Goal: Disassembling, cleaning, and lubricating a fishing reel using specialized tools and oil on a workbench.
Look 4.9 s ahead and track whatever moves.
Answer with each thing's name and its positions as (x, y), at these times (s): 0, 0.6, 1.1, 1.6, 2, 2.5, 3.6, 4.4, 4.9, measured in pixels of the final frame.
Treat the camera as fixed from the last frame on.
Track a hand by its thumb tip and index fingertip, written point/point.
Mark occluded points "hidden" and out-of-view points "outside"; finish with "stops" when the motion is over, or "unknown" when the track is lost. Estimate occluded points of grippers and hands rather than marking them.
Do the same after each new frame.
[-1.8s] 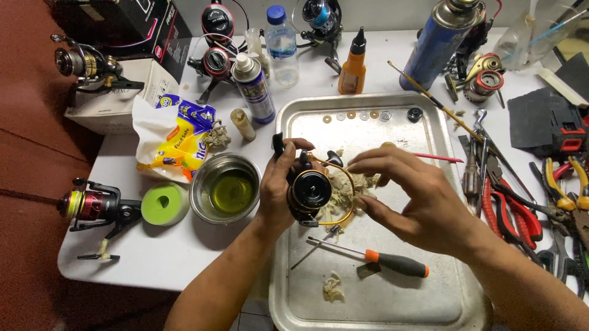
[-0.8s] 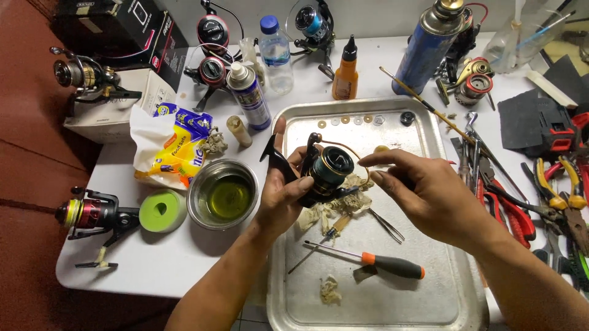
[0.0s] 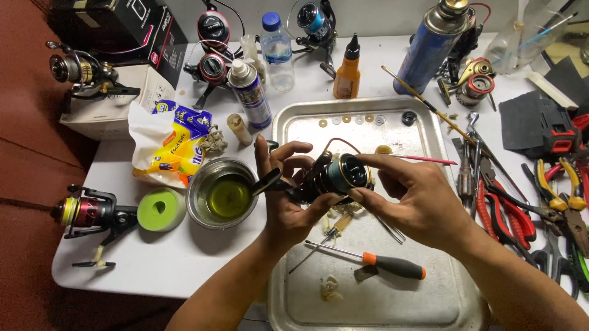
black spinning reel with gold bail: (334, 177) (352, 197) (340, 174) (338, 179) (327, 182) (331, 166) (319, 167) (315, 159) (307, 164)
left hand: (333, 198)/(261, 141) (343, 215)/(332, 141) (333, 190)/(317, 134) (349, 199)/(321, 137) (353, 199)/(333, 142) (331, 177)/(302, 139) (300, 161)/(307, 134) (299, 149)/(299, 134) (300, 149)/(316, 138)
right hand: (354, 198)/(354, 161) (365, 231)/(354, 176) (380, 185)/(373, 182) (362, 191)/(365, 196) (346, 189)/(330, 174) (345, 180)/(353, 165) (332, 188)/(313, 147) (363, 179)/(333, 121) (344, 165)/(313, 142)

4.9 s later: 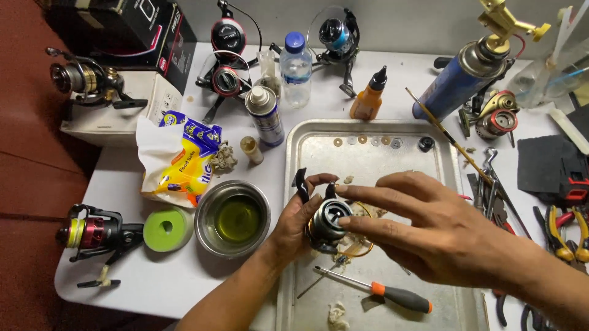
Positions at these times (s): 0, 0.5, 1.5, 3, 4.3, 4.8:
black spinning reel with gold bail: (328, 221) (327, 252) (331, 254) (346, 232) stops
left hand: (320, 197)/(334, 179) (319, 224)/(338, 192) (320, 229)/(325, 181) (331, 240)/(326, 164) (328, 227)/(333, 190) (331, 240)/(338, 186)
right hand: (371, 238)/(343, 220) (352, 239)/(342, 224) (358, 247)/(355, 245) (372, 238)/(369, 223) (337, 192)/(342, 180) (352, 249)/(343, 211)

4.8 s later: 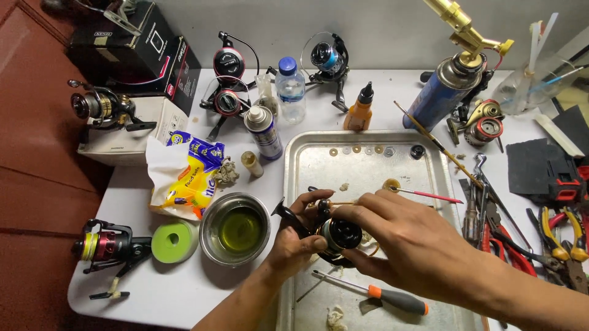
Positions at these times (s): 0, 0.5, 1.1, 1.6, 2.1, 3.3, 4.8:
black spinning reel with gold bail: (337, 233) (304, 222) (308, 234) (326, 236) (328, 236) (314, 223) (330, 236)
brown drag washer: (333, 152) (333, 152) (336, 186) (341, 236) hidden (315, 223) hidden
left hand: (323, 242)/(331, 193) (283, 234)/(299, 189) (286, 248)/(306, 191) (311, 246)/(324, 195) (315, 246)/(328, 194) (294, 236)/(311, 182) (318, 242)/(332, 188)
right hand: (342, 249)/(332, 214) (349, 190)/(338, 163) (336, 152)/(337, 146) (346, 230)/(349, 228) (339, 238)/(340, 230) (344, 164)/(346, 161) (344, 244)/(338, 230)

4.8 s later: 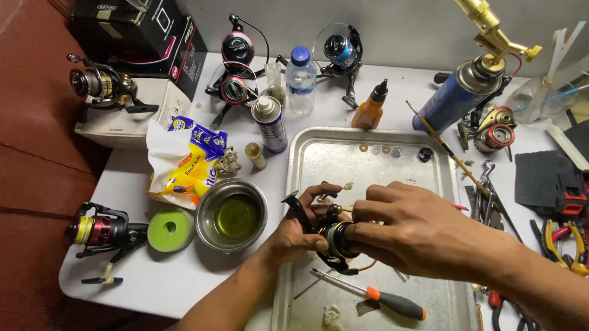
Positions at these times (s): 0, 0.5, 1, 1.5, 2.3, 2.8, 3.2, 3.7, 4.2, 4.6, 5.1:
black spinning reel with gold bail: (335, 237) (324, 218) (329, 220) (336, 232) (329, 226) (327, 220) (327, 221) (325, 217) (328, 223) (329, 229) (330, 230)
brown drag washer: (364, 148) (364, 148) (363, 147) (347, 231) (334, 229) (335, 218) (334, 219) hidden hidden hidden hidden
silver drag washer: (375, 150) (375, 150) (375, 150) (375, 150) (375, 150) (375, 150) (363, 175) (339, 221) (341, 224) (337, 220) (332, 215)
left hand: (323, 243)/(339, 187) (308, 227)/(319, 173) (315, 227)/(322, 173) (327, 241)/(333, 183) (314, 233)/(324, 177) (312, 226)/(322, 174) (313, 230)/(321, 173) (318, 235)/(303, 168) (320, 238)/(305, 168) (318, 243)/(315, 173) (320, 242)/(320, 174)
right hand: (351, 247)/(345, 232) (380, 153)/(379, 146) (368, 153)/(370, 147) (351, 224)/(350, 220) (403, 148)/(400, 140) (389, 150)/(385, 142) (383, 150)/(382, 143) (346, 221)/(346, 221) (353, 223)/(355, 217) (353, 238)/(339, 224) (355, 244)/(347, 232)

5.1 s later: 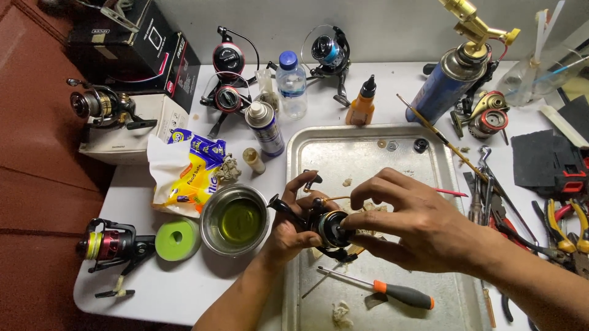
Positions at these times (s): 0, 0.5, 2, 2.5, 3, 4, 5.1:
black spinning reel with gold bail: (328, 226) (322, 211) (327, 216) (330, 216) (333, 217) (334, 217) (337, 234)
brown drag washer: (382, 143) (382, 143) hidden (338, 210) (337, 213) (339, 214) hidden
silver drag washer: (392, 145) (392, 145) (392, 145) (392, 145) (392, 145) (377, 149) hidden
left hand: (318, 238)/(314, 173) (307, 220)/(303, 166) (315, 225)/(310, 167) (320, 226)/(313, 168) (320, 224)/(313, 168) (322, 227)/(314, 169) (325, 239)/(338, 174)
right hand: (350, 237)/(342, 225) (416, 137)/(415, 129) (380, 145)/(382, 139) (341, 210)/(340, 203) (396, 140)/(393, 132) (380, 154)/(379, 149) (348, 221)/(340, 224)

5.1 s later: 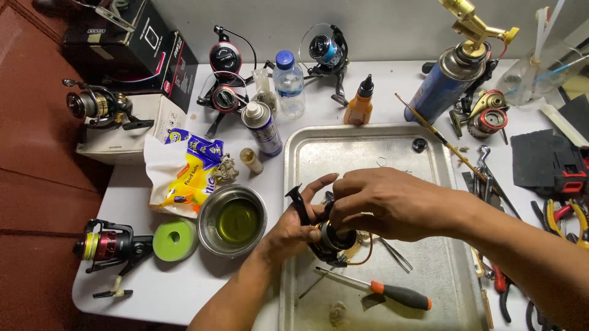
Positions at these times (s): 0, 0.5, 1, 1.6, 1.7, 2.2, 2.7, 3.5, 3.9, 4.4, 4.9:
black spinning reel with gold bail: (333, 235) (327, 221) (322, 211) (325, 215) (327, 217) (331, 222) (331, 222) (332, 225) (331, 221) (332, 229) (327, 235)
thin wire retaining clip: (381, 162) (381, 164) (381, 166) (374, 164) (364, 186) (346, 219) (344, 221) hidden hidden hidden hidden
left hand: (320, 240)/(335, 174) (314, 228)/(315, 169) (308, 218)/(305, 164) (316, 227)/(303, 165) (319, 231)/(303, 165) (327, 237)/(308, 168) (327, 237)/(309, 168) (329, 239)/(309, 168) (321, 234)/(307, 166) (322, 240)/(310, 174) (308, 245)/(312, 174)
right hand: (343, 223)/(335, 225) (349, 212)/(345, 204) (385, 166)/(389, 158) (380, 163)/(379, 160) (372, 187)/(370, 183) (356, 219)/(357, 217) (352, 220)/(353, 218) (356, 224)/(352, 222) (370, 239)/(340, 214) (384, 247)/(337, 223) (366, 245)/(327, 227)

